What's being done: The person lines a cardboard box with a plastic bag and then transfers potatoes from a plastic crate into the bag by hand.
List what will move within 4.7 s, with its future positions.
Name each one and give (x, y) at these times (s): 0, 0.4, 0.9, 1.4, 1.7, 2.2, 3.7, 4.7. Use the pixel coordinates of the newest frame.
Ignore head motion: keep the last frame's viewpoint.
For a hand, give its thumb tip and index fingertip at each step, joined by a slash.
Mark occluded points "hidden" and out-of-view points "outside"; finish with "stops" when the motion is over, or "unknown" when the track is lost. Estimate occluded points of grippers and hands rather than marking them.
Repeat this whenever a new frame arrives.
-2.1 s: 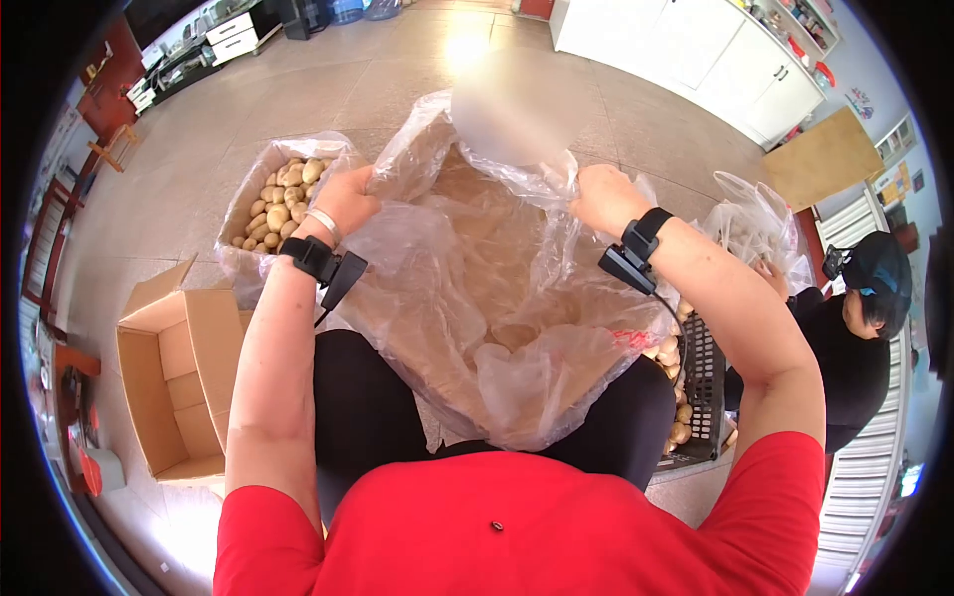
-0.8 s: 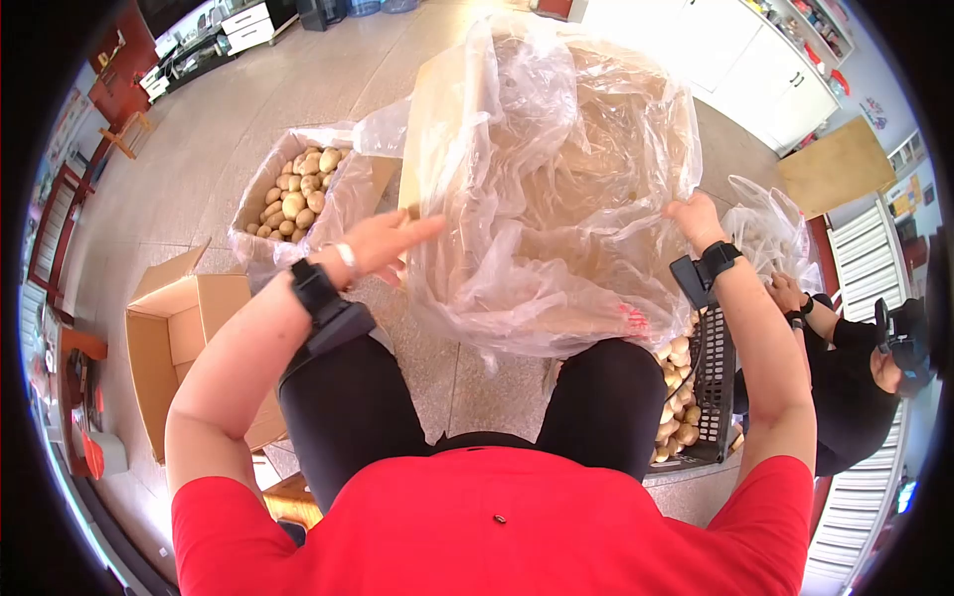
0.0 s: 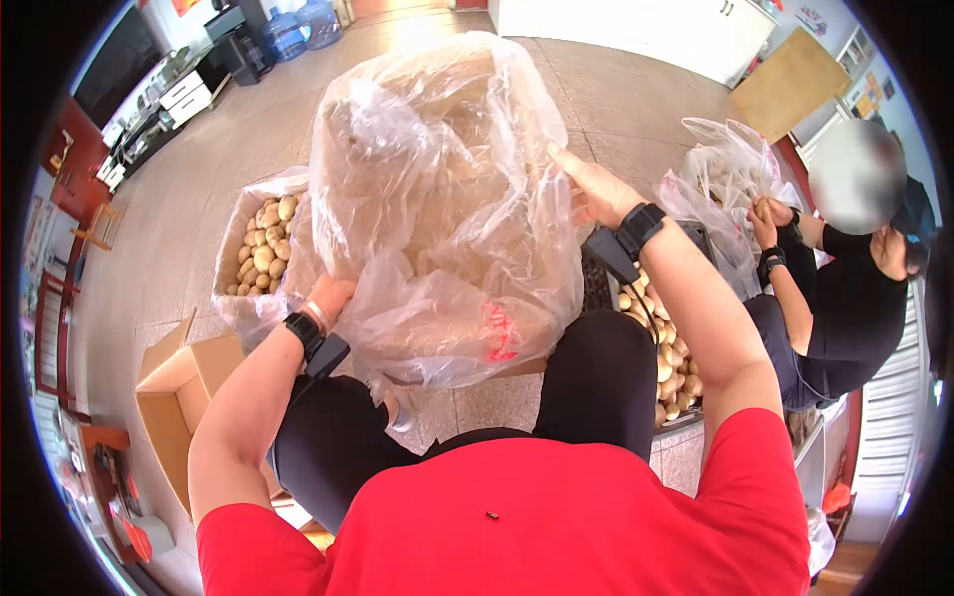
cardboard box with plastic liner: (444, 223) (454, 215) (458, 237) (472, 208) (473, 202) (477, 188) (482, 183) (442, 307)
clear plastic bag with red print: (444, 216) (459, 210) (457, 238) (473, 208) (473, 202) (478, 188) (484, 185) (443, 297)
left hand: (357, 285)/(363, 283) (369, 283)/(376, 270) (362, 292)/(366, 291) (361, 267)/(362, 262) (359, 265)/(362, 259) (366, 262)/(373, 249) (367, 260)/(378, 243) (357, 326)/(359, 324)
right hand: (554, 148)/(545, 169) (560, 146)/(563, 153) (604, 161)/(611, 146) (467, 310)/(476, 299) (473, 302)/(481, 291) (509, 207)/(516, 184) (441, 113)/(446, 92) (661, 390)/(664, 388)

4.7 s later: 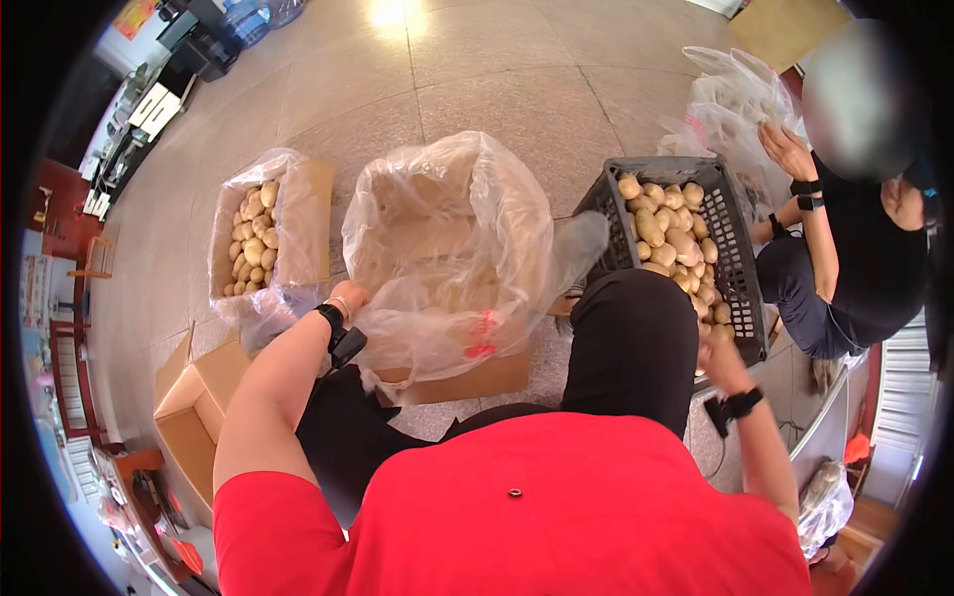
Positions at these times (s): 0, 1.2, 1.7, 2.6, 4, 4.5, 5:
cardboard box with plastic liner: (447, 271) (477, 272) (465, 266) (468, 258) stops
clear plastic bag with red print: (447, 261) (477, 265) (465, 260) stops
left hand: (360, 307)/(361, 304) (417, 314)/(410, 310) (421, 296)/(412, 287) (403, 340)/(398, 337) (400, 323)/(400, 318) (412, 341)/(404, 335) (439, 370)/(433, 362)
right hand: (694, 350)/(696, 347) (659, 389)/(664, 372) (662, 386)/(667, 373) (657, 397)/(671, 381) stops

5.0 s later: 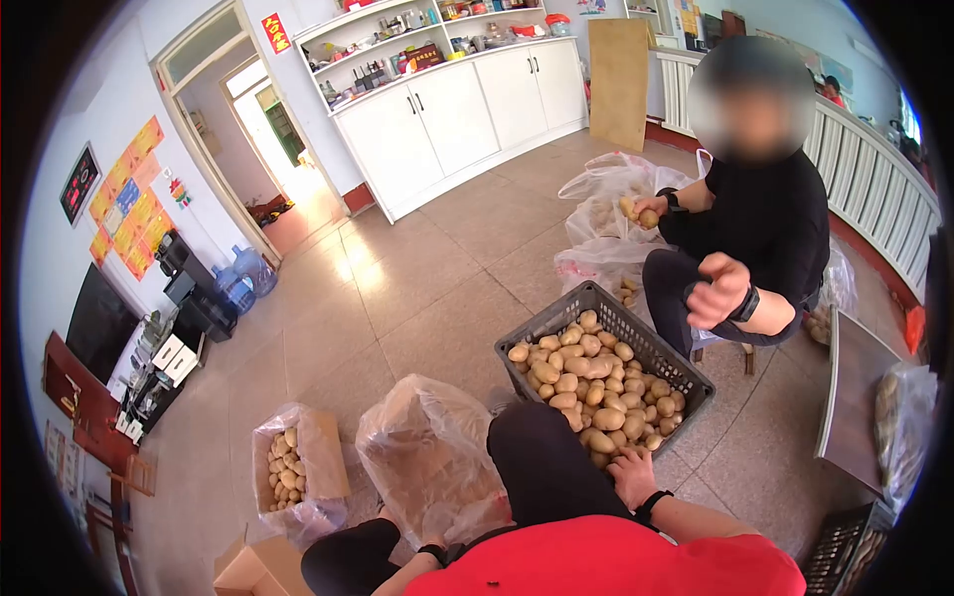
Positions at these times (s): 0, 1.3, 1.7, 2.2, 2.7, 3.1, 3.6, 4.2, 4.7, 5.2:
left hand: (450, 540)/(445, 537) (418, 504)/(433, 503) (424, 495)/(440, 497) (432, 500)/(444, 507) (432, 498)/(443, 496) (447, 512)/(461, 507) (430, 508)/(449, 505) (482, 500)/(482, 523) (493, 511)/(496, 521) (508, 530)/(507, 537)

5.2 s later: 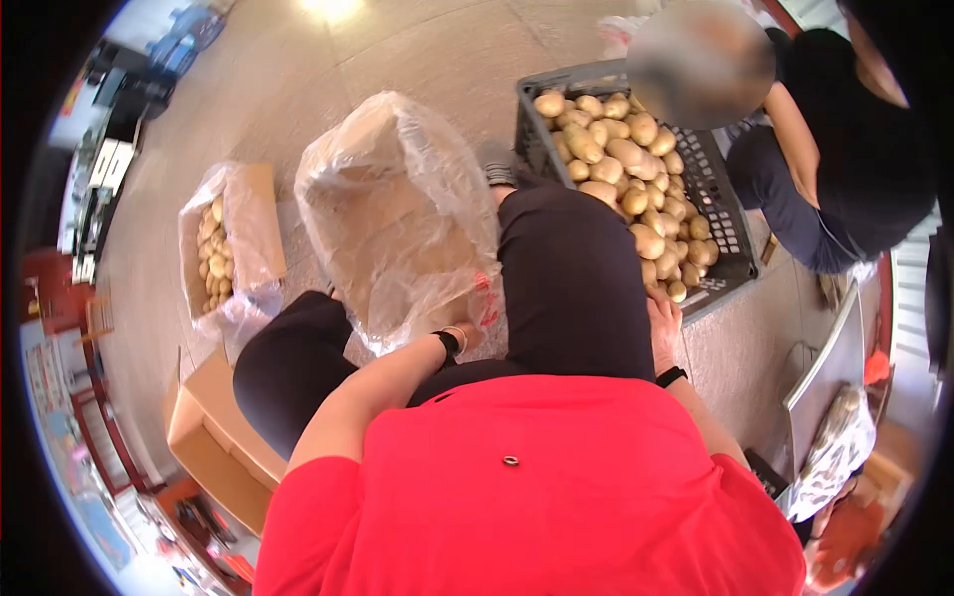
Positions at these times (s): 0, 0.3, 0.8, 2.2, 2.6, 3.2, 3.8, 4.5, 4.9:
yellow-brown potato: hidden hidden hidden (639, 272) (641, 272) (609, 163) hidden hidden (413, 312)
left hand: (476, 336)/(472, 342) (489, 342)/(485, 340) (455, 327)/(446, 273) (461, 287)/(450, 259) (433, 180)/(442, 174) (629, 190)/(649, 111) (406, 275)/(396, 273) (414, 302)/(408, 299) (384, 137)/(384, 123)
right hand: (629, 316)/(634, 303) (626, 320)/(635, 309) (663, 302)/(680, 283) (644, 250)/(640, 227) (647, 244)/(642, 227) (621, 133)/(603, 135) (635, 292)/(625, 260) (629, 289)/(623, 254) (676, 251)/(681, 247)

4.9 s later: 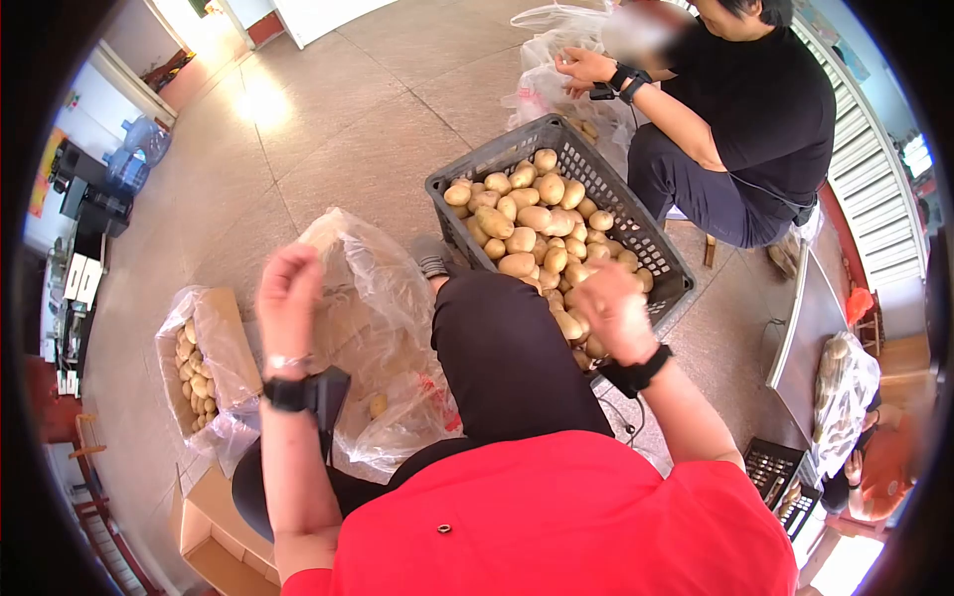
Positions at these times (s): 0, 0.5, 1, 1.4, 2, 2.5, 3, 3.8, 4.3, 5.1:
yellow-brown potato: hidden hidden hidden hidden hidden (499, 217) (385, 299) (391, 389) stops
yellow-brown potato: hidden hidden hidden hidden (527, 289) (527, 289) (527, 289) (527, 289) (526, 284) (591, 141)
right hand: (585, 297)/(587, 292) (834, 511)/(833, 502) (782, 511)/(789, 488) (577, 363)/(575, 345) (560, 336)/(552, 311) (490, 230)/(494, 207) (532, 183)/(541, 145) (548, 300)/(541, 282) (534, 302)/(530, 271) (585, 147)/(601, 131)

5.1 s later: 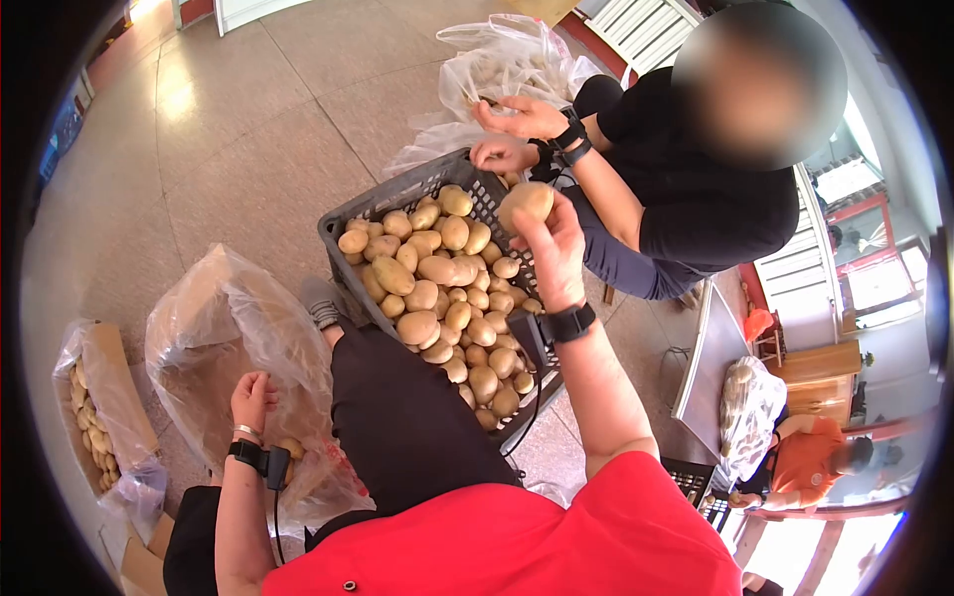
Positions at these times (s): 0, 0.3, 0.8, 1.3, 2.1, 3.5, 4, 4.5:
yellow-brown potato: (525, 206) (472, 212) (274, 389) (270, 409) hidden (298, 465) stops
yellow-brown potato: hidden hidden hidden hidden hidden hidden (494, 359) (216, 377)
left hand: (262, 373)/(267, 377) (252, 360)/(259, 364) (247, 349)/(294, 327) (265, 394)/(261, 386) (307, 448)/(293, 428) (256, 378)/(255, 382) (201, 365)/(221, 338) (214, 354)/(224, 348)
right hand: (518, 214)/(535, 191) (464, 224)/(472, 214) (309, 406)/(264, 365) (358, 274)/(356, 184) (481, 409)/(476, 377) (485, 406)/(476, 375) (488, 370)/(502, 331) (268, 412)/(248, 354)

